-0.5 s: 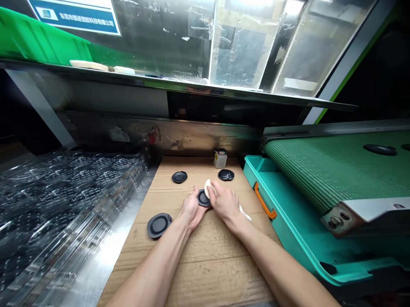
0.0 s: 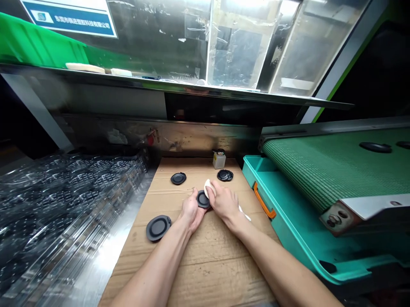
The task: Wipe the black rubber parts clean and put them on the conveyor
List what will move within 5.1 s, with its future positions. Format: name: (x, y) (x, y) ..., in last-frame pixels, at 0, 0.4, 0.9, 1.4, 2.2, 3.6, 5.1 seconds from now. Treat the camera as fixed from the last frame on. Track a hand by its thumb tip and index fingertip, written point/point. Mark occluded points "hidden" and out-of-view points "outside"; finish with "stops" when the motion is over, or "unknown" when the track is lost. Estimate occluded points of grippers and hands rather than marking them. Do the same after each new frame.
black round rubber part: (203, 200) (202, 198) (195, 196) (189, 193) (202, 201) (199, 196) (192, 195)
cream half-round sponge pad: (208, 188) (198, 202) (217, 194) (219, 200) hidden hidden (217, 190)
white cloth rag: (245, 215) (245, 215) (245, 215) (242, 220) (203, 192) (206, 193) (243, 211)
left hand: (197, 190)/(206, 190) (196, 191)/(206, 191) (186, 189)/(197, 186) (182, 187)/(188, 183) (199, 190)/(207, 188) (196, 188)/(204, 186) (188, 190)/(194, 186)
right hand: (205, 196)/(208, 191) (202, 201)/(205, 196) (221, 190)/(224, 184) (240, 207)/(242, 208) (208, 198)/(202, 194) (206, 198)/(204, 192) (214, 200)/(211, 194)

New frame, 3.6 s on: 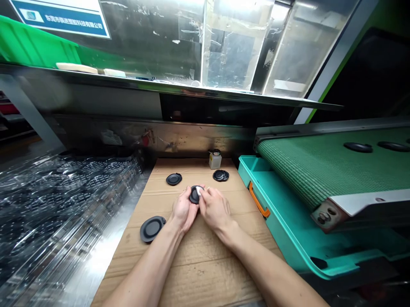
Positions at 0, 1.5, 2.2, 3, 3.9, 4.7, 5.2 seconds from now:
black round rubber part: (195, 194) (188, 193) (190, 192) (184, 193) (195, 190) (184, 193) (195, 191)
cream half-round sponge pad: hidden (211, 188) (208, 188) (206, 190) (191, 196) (204, 209) (204, 209)
white cloth rag: (199, 190) (235, 207) (235, 207) (235, 207) (235, 207) (235, 207) (215, 195)
left hand: (192, 187)/(199, 184) (183, 188)/(189, 184) (183, 184)/(191, 182) (177, 185)/(193, 184) (186, 184)/(202, 184) (184, 188)/(191, 185) (195, 182)/(198, 181)
right hand: (201, 196)/(199, 190) (210, 198)/(207, 192) (209, 194)/(206, 188) (207, 198)/(206, 188) (196, 209)/(189, 198) (212, 196)/(212, 195) (221, 192)/(221, 195)

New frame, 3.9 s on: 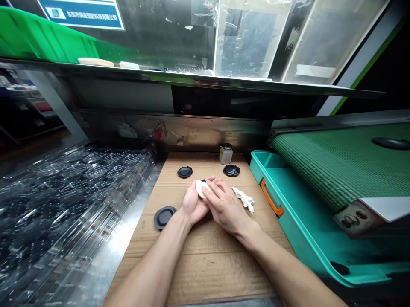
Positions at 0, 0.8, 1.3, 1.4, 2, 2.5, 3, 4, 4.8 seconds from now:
black round rubber part: (205, 183) (194, 186) (205, 184) (207, 186) (210, 189) (210, 188) (210, 188) (215, 197) (213, 202)
cream half-round sponge pad: (202, 188) (216, 203) (216, 203) (216, 203) (216, 203) (216, 203) (216, 203) hidden hidden
white cloth rag: (244, 199) (244, 199) (227, 189) (225, 188) (224, 190) (225, 188) (227, 185) hidden (214, 192)
left hand: (196, 178)/(212, 178) (194, 181)/(201, 179) (205, 176)/(208, 175) (220, 189)/(206, 171) (222, 194)/(202, 167) (224, 193)/(203, 167) (223, 192)/(202, 167) (212, 188)/(218, 206) (213, 187)/(217, 207)
right hand: (206, 202)/(199, 191) (222, 191)/(222, 189) (231, 187)/(231, 190) (230, 189)/(230, 191) (230, 191)/(229, 192) (230, 191)/(230, 194) (230, 186)/(229, 185) (219, 195)/(220, 201) (219, 197)/(220, 202)

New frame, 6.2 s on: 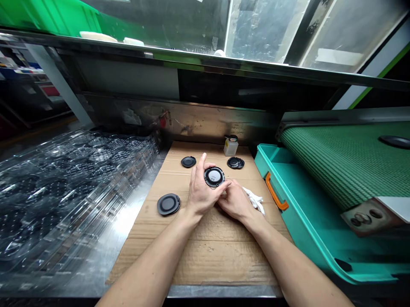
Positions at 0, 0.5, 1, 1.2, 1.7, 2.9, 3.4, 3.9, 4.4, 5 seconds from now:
left hand: (228, 182)/(206, 154) (227, 183)/(207, 155) (228, 183)/(206, 155) (228, 184)/(208, 155) (227, 184)/(208, 157) (228, 185)/(212, 159) stops
right hand: (220, 194)/(220, 194) (220, 195)/(221, 196) (219, 194)/(221, 195) (219, 195)/(220, 194) (220, 194)/(216, 186) (219, 194)/(219, 192) (220, 194)/(218, 190) (220, 194)/(217, 189) (220, 194)/(219, 191) (220, 194)/(220, 192)

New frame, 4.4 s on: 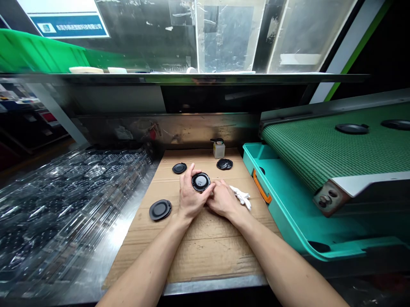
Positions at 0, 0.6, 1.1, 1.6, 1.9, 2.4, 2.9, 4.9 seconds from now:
black round rubber part: (201, 181) (201, 181) (201, 182) (201, 181) (201, 181) (201, 182) (179, 163) hidden
black round rubber part: (352, 129) (352, 129) (352, 129) (352, 129) (352, 129) (352, 129) (352, 129) (360, 106)

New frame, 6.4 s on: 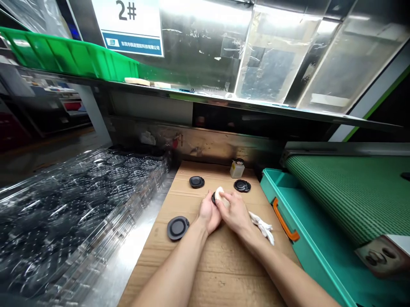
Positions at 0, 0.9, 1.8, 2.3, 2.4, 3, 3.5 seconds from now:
cream half-round sponge pad: (219, 194) (220, 203) (229, 205) (227, 218) (233, 210) (234, 208) (228, 194)
black round rubber part: (215, 198) (224, 200) (220, 198) (224, 201) stops
right hand: (219, 202)/(218, 195) (223, 204)/(221, 196) (228, 210)/(227, 197) (228, 211)/(223, 210) (231, 208)/(227, 205) (232, 206)/(227, 204) (229, 197)/(227, 192)

